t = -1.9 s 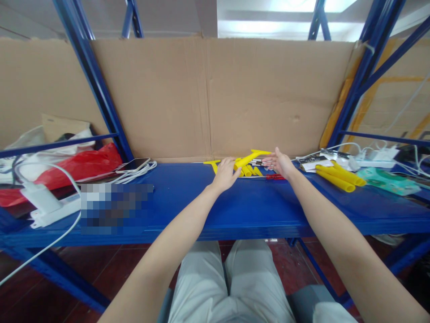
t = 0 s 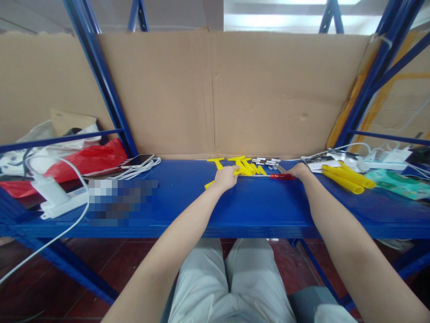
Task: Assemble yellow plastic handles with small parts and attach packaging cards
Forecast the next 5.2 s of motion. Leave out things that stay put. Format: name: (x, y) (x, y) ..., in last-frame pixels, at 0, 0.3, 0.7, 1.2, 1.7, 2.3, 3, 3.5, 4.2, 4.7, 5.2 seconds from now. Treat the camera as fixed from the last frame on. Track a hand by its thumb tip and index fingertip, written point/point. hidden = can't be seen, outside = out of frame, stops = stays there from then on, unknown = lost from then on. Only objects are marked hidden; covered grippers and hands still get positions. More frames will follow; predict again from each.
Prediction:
metal scraper blade: (284, 169) (281, 167) (278, 163) (273, 159) (247, 167) (248, 165) (248, 166) (250, 166) (248, 170) stops

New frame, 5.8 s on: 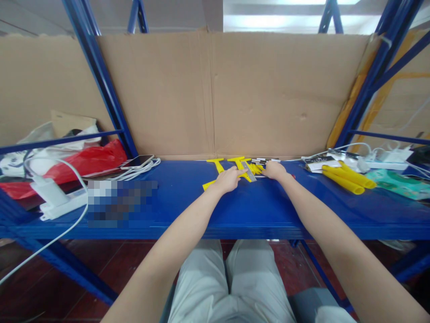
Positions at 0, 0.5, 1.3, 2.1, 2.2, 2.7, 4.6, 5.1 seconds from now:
small yellow clamp plate: (260, 168) (266, 164) (269, 162) (267, 157) (260, 160) (251, 171) (251, 179) (251, 179)
right hand: (263, 172)/(265, 168) (271, 162)/(270, 162) (270, 161)/(270, 161) (267, 156)/(267, 160) (262, 157)/(265, 162) (251, 170)/(257, 173) (274, 169)/(268, 167) (271, 170)/(269, 171)

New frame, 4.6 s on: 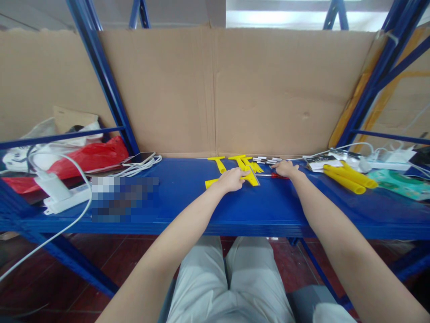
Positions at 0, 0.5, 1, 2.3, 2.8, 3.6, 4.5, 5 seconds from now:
small yellow clamp plate: (251, 177) (251, 177) (252, 179) (253, 179) (252, 178) (249, 173) (249, 173) (247, 166)
left hand: (243, 180)/(248, 173) (243, 181)/(249, 174) (243, 181)/(249, 175) (244, 181)/(250, 175) (243, 180)/(249, 174) (241, 176)/(246, 169) (239, 177)/(245, 164) (238, 174)/(243, 162)
right hand: (275, 168)/(268, 166) (272, 169)/(270, 170) (270, 172)/(272, 167) (252, 169)/(250, 172) (250, 169)/(247, 171) (248, 170)/(248, 168) (245, 172)/(246, 170) (270, 162)/(267, 163)

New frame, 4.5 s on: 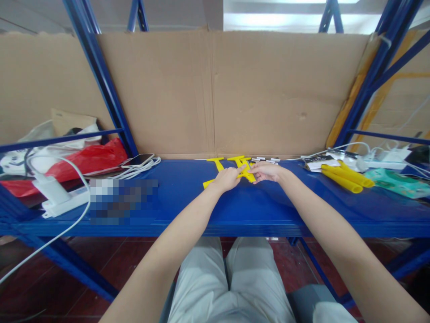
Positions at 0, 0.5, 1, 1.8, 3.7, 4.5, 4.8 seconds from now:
yellow plastic scraper handle: (236, 176) (235, 172) (227, 175) (226, 180) stops
metal scraper blade: hidden hidden (244, 152) (241, 154) (240, 155) (236, 154) (235, 154)
small yellow clamp plate: (249, 174) (246, 167) (241, 156) (239, 158) (238, 160) (236, 159) (234, 159)
left hand: (238, 177)/(244, 165) (238, 175)/(243, 163) (239, 169)/(241, 168) (247, 172)/(240, 170) (249, 172)/(242, 171) (244, 170)/(237, 168) (240, 169)/(235, 166)
right hand: (244, 173)/(245, 171) (269, 162)/(266, 163) (278, 169)/(273, 168) (274, 168)/(271, 168) (271, 170)/(270, 170) (248, 154)/(248, 155) (243, 157)/(244, 158)

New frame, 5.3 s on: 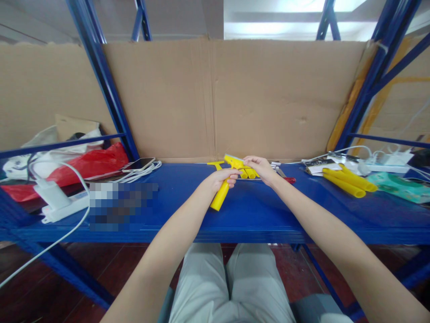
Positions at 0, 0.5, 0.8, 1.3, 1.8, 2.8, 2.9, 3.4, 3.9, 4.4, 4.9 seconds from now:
metal scraper blade: (235, 159) (235, 159) (235, 160) (235, 160) (235, 161) (235, 160) (235, 160) (234, 157) (229, 159) (227, 160) (225, 162)
small yellow clamp plate: (234, 163) (234, 164) (234, 164) (234, 165) (234, 165) (234, 164) (234, 164) (233, 162) (228, 163) (225, 163) (223, 166)
red-handled screwdriver: (288, 179) (288, 179) (288, 179) (288, 179) (288, 179) (288, 179) (288, 179) (288, 179) (288, 179) (272, 180) (273, 180)
left hand: (241, 173)/(236, 171) (241, 173)/(237, 171) (241, 174)/(238, 172) (242, 174)/(239, 173) (242, 175)/(240, 173) (242, 173)/(241, 171) (241, 173)/(240, 171) (240, 170)/(239, 169) (236, 172)/(232, 170) (233, 172)/(230, 170) (229, 174)/(227, 172)
right hand: (243, 162)/(244, 163) (242, 164)/(243, 165) (241, 165)/(243, 166) (242, 167)/(245, 164) (242, 167)/(244, 166) (242, 166)/(246, 162) (241, 166)/(245, 162) (242, 162)/(245, 158) (274, 166)/(264, 161) (274, 182)/(276, 181) (272, 184)/(276, 181)

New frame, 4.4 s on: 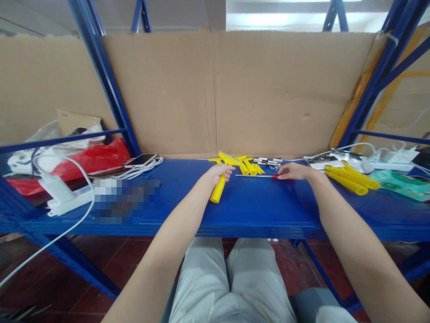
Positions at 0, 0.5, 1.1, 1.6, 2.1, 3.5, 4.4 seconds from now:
red-handled screwdriver: (274, 177) (275, 176) (273, 170) (273, 170) (271, 167) (265, 169) (265, 170)
left hand: (235, 168)/(231, 166) (230, 170)/(229, 168) (232, 172)/(230, 169) (231, 172)/(231, 170) stops
right hand: (276, 178)/(278, 178) (274, 181)/(277, 178) (273, 175)/(276, 172) (273, 175)/(276, 172) (272, 171)/(275, 171) (265, 172)/(267, 169) (264, 175)/(266, 171)

